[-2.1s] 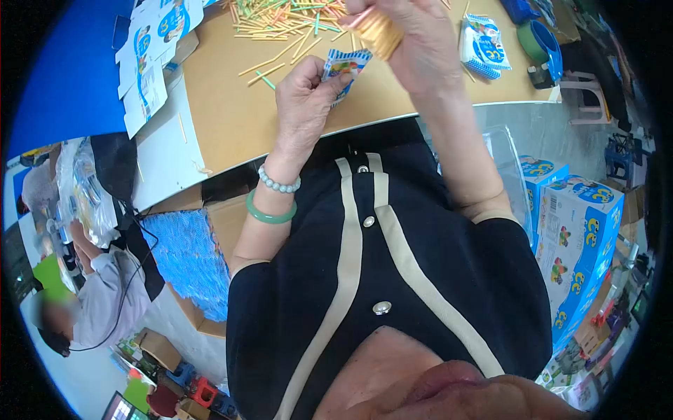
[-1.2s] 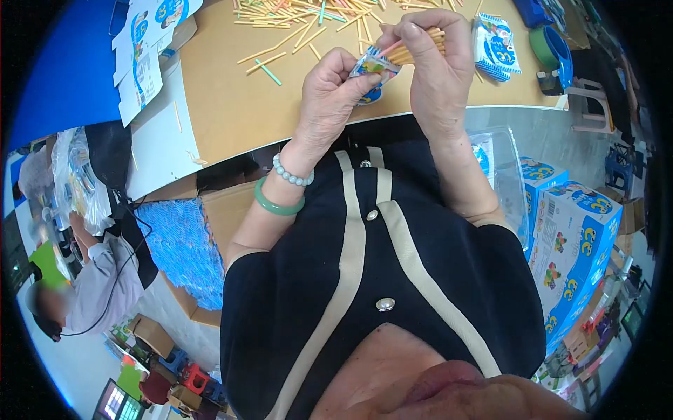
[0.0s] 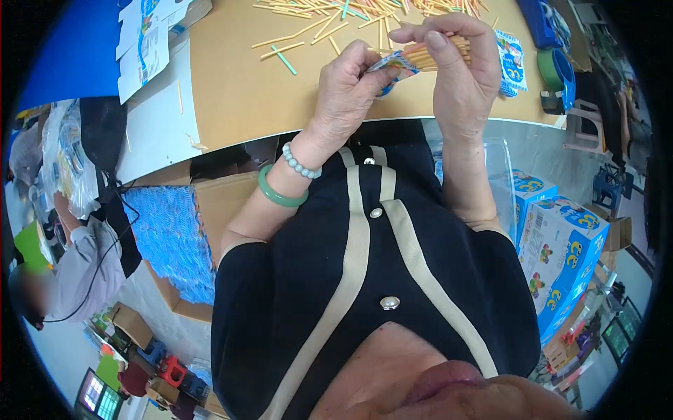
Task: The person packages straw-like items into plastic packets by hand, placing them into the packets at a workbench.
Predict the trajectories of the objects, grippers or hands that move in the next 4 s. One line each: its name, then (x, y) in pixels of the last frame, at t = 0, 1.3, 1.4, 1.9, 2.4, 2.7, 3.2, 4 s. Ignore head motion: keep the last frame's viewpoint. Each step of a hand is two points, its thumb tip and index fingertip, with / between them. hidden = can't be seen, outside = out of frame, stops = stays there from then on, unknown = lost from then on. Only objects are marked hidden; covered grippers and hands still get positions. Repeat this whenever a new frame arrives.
blue and white plastic packet: (393, 71) (410, 76) (414, 75) (408, 78) (413, 70) (412, 75) (406, 83) (405, 97)
bundle of orange and yellow straws: (429, 54) (451, 46) (456, 43) (456, 40) (462, 42) (461, 58) (444, 68) (458, 74)
left hand: (397, 68)/(383, 72) (413, 71)/(404, 76) (415, 72)/(406, 77) (409, 79)/(402, 80) (409, 70)/(404, 69) (406, 70)/(403, 69) (404, 76)/(401, 79) (415, 93)/(406, 86)
right hand: (434, 36)/(435, 25) (471, 22)/(472, 20) (476, 23)/(474, 17) (476, 19)/(478, 19) (480, 23)/(485, 24) (476, 44)/(477, 36) (463, 48)/(464, 42) (482, 47)/(481, 47)

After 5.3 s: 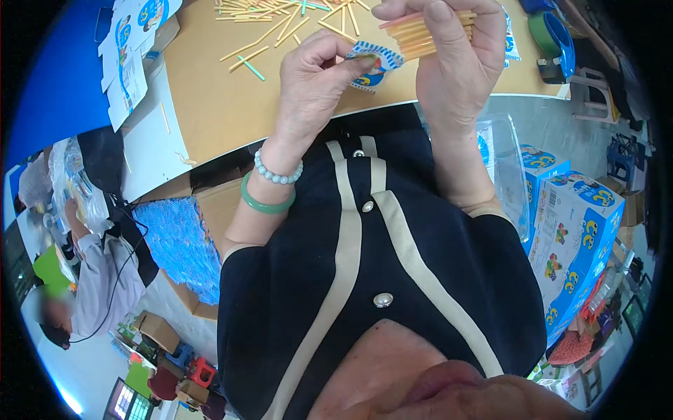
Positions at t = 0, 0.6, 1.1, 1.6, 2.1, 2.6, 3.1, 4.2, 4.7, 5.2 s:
blue and white plastic packet: (373, 65) (389, 75) (382, 73) (357, 65) (368, 78) (391, 84) (417, 93) hidden hidden hidden
bundle of orange and yellow straws: (421, 33) (416, 40) (401, 38) (359, 25) hidden hidden hidden hidden hidden hidden
blue and white plastic packet: (511, 38) (511, 38) (511, 38) (511, 38) (511, 38) (511, 38) hidden hidden (492, 24) (397, 22)
left hand: (366, 61)/(363, 62) (380, 69)/(383, 65) (373, 60)/(378, 55) (373, 52)/(370, 37) (387, 75)/(381, 44) (408, 87)/(395, 34) (421, 111)/(429, 96) (434, 116)/(440, 106) (386, 61)/(388, 55) (391, 19)/(404, 27)
right hand: (436, 2)/outside (433, 12)/(443, 10) (399, 16)/(398, 19) (367, 44)/(368, 11) (397, 68)/(388, 44) (427, 80)/(435, 70) (433, 96)/(438, 77) (454, 168)/(455, 159) (495, 40)/(501, 36) (399, 63)/(402, 55)

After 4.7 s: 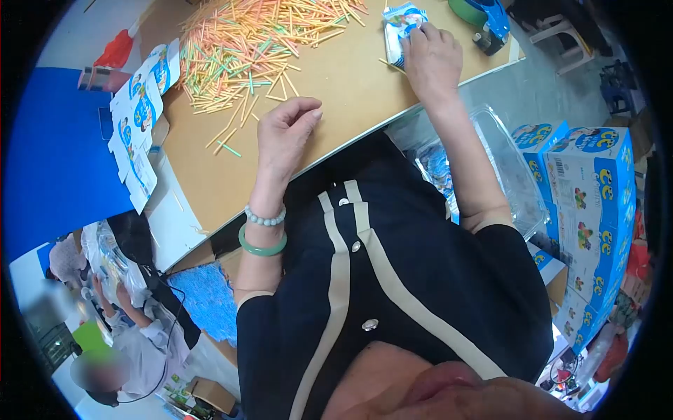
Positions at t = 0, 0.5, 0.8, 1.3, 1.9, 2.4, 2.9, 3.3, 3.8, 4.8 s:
blue and white plastic packet: (404, 29) (307, 78) (240, 152) (238, 150) (242, 146) (249, 83) (300, 71) (237, 101) (294, 98) (276, 113)
bundle of orange and pink straws: hidden hidden hidden hidden (273, 3) (280, 18) (291, 38) (301, 60) (293, 69) (311, 81)
left hand: (317, 112)/(319, 106) (298, 80)/(315, 79) (215, 137)/(226, 132) (220, 145)/(222, 135) (222, 142)/(224, 133) (218, 96)/(210, 52) (279, 68)/(285, 49) (222, 100)/(227, 88) (275, 103)/(273, 92) (255, 107)/(263, 98)
right hand: (413, 43)/(415, 36) (319, 113)/(314, 106) (269, 71)/(268, 59) (223, 41)/(234, 29) (274, 8)/(280, 1) (267, 87)/(265, 87) (280, 70)/(270, 67) (290, 76)/(282, 72) (287, 83)/(282, 66) (297, 73)/(298, 75)

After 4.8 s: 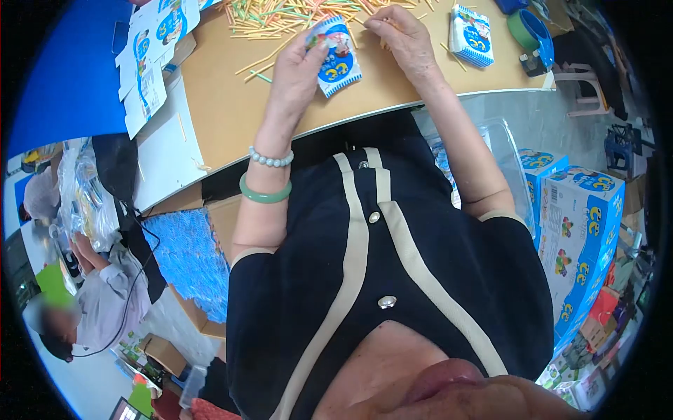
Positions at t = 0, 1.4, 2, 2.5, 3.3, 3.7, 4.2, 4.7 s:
blue and white plastic packet: (335, 56) (377, 82) (370, 84) (379, 82) (387, 90) (387, 89) (389, 92) (382, 96)
bundle of orange and pink straws: (382, 38) (396, 37) (400, 40) (403, 38) (408, 47) (413, 43) (408, 50) (400, 60)
left hand: (324, 39)/(333, 35) (374, 65)/(377, 62) (378, 72)/(366, 81) (387, 75)/(372, 81) (387, 75)/(382, 76) (386, 79)/(380, 79) (386, 77)/(383, 75) (384, 82)/(385, 75)
right hand: (370, 26)/(370, 28) outside/(405, 4) (459, 27)/(428, 20) (437, 7)/(421, 16) (428, 21)/(421, 30) (434, 18)/(427, 27) (425, 25)/(422, 32) (391, 26)/(392, 38)

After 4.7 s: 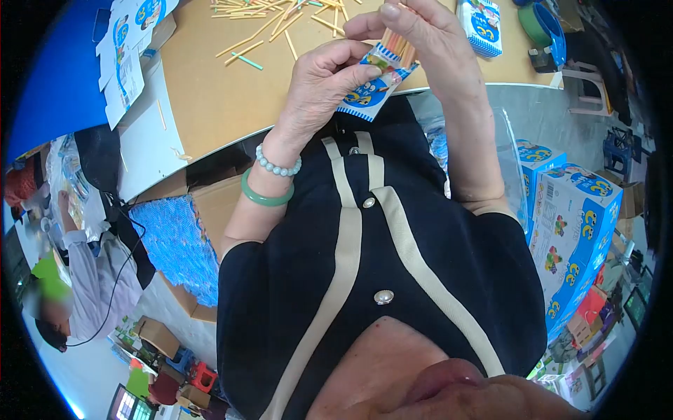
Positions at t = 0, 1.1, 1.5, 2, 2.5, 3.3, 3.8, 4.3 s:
blue and white plastic packet: (375, 84) (331, 42) (337, 44) (342, 57) (347, 55) (319, 16) (308, 30) (276, 47)
bundle of orange and pink straws: (399, 46) outside outside (350, 12) (359, 4) outside hidden hidden
left hand: (378, 69)/(380, 60) (346, 14)/outside (347, 16)/(339, 0) (357, 28)/(351, 10) (363, 30)/(359, 8) outside (310, 25)/outside (281, 50)/(281, 35)
right hand: (390, 6)/(390, 20) outside outside outside outside (331, 22)/(334, 4) (318, 23)/(318, 13) (378, 43)/(400, 42)

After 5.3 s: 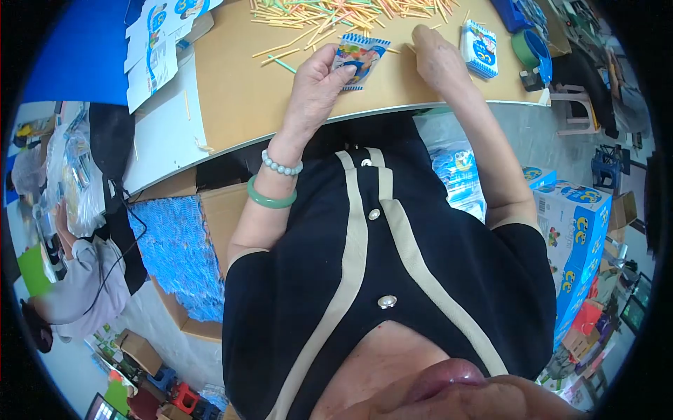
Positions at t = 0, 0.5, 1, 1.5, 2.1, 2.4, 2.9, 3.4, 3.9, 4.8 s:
blue and white plastic packet: (356, 61) (375, 62) (372, 67) (377, 71) (381, 92) (447, 95) (474, 163) hidden hidden hidden
few yellow straws: (413, 47) (420, 46) (423, 48) (399, 57) hidden hidden hidden hidden hidden hidden
blue and white plastic packet: (481, 48) (481, 48) (481, 48) (481, 48) (481, 48) (481, 48) (481, 48) (481, 48) (476, 48) (303, 66)
left hand: (357, 62)/(361, 55) (367, 61)/(372, 59) (365, 73)/(366, 67) (378, 77)/(378, 67) (377, 74)/(382, 70) (455, 94)/(459, 86) (496, 134)/(499, 131) (410, 83)/(410, 76) (380, 77)/(382, 71) (299, 58)/(303, 51)
right hand: (427, 48)/(422, 40) (424, 47)/(422, 41) (434, 48)/(427, 41) (409, 62)/(405, 53) (388, 77)/(382, 53) (456, 102)/(459, 95) (476, 171)/(478, 166) (463, 169)/(463, 159) (485, 47)/(492, 49) (333, 48)/(328, 37)

